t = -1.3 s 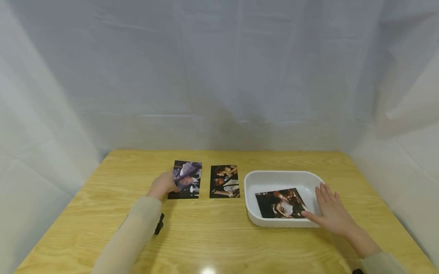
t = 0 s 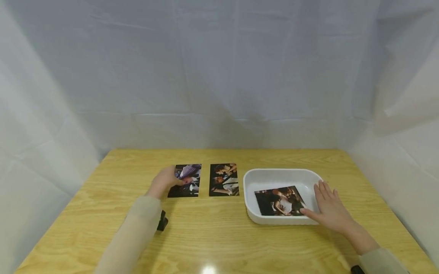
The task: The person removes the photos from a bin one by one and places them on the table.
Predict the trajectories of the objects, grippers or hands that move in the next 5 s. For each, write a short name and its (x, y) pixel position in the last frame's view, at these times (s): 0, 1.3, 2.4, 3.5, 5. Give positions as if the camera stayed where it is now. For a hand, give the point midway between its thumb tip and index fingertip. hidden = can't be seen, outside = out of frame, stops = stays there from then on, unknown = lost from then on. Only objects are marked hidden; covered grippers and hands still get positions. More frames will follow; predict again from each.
photo of a dancing couple: (281, 202) (281, 202) (282, 203) (280, 198) (247, 159)
left hand: (177, 177) (275, 182) (270, 199) (267, 194) (227, 156)

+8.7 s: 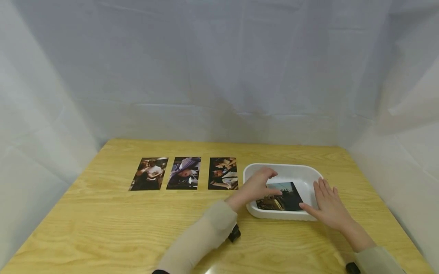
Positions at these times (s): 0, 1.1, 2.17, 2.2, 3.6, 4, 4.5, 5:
photo of people on a ship deck: (279, 196) (279, 196) (280, 192) (280, 191) (223, 208) (222, 216) (222, 219) (224, 221)
left hand: (272, 182) (262, 199) (268, 183) (268, 182) (203, 212) (201, 223) (200, 225) (205, 215)

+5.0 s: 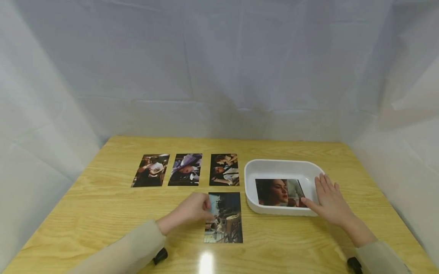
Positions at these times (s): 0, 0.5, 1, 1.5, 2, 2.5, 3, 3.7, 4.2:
close-up photo of a woman's face: (280, 193) (280, 193) (280, 193) (280, 193) (280, 193) (279, 193) (280, 193) (283, 191) (287, 184)
left hand: (207, 212) (236, 186) (265, 174) (275, 179) (273, 189) (268, 192) (267, 192) (270, 183) (269, 172)

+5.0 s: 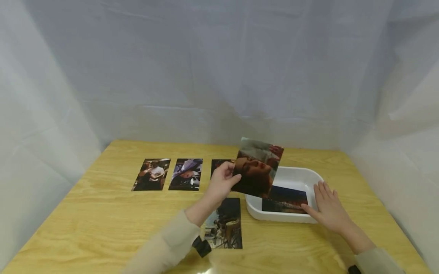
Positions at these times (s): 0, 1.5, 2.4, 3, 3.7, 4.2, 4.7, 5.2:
close-up photo of a woman's face: (257, 167) (176, 221) stops
left hand: (233, 171) (158, 224) (162, 222) (218, 188) (268, 180) (273, 188) (269, 195) (267, 199)

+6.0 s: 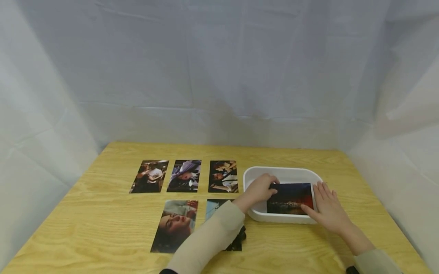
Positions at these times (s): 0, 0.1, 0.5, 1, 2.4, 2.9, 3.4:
dark photo of a ship at night: (289, 199) (289, 197) (277, 181) (236, 174) (129, 226) hidden hidden
left hand: (271, 186) (271, 184) (254, 173) (211, 179) (105, 233) unknown

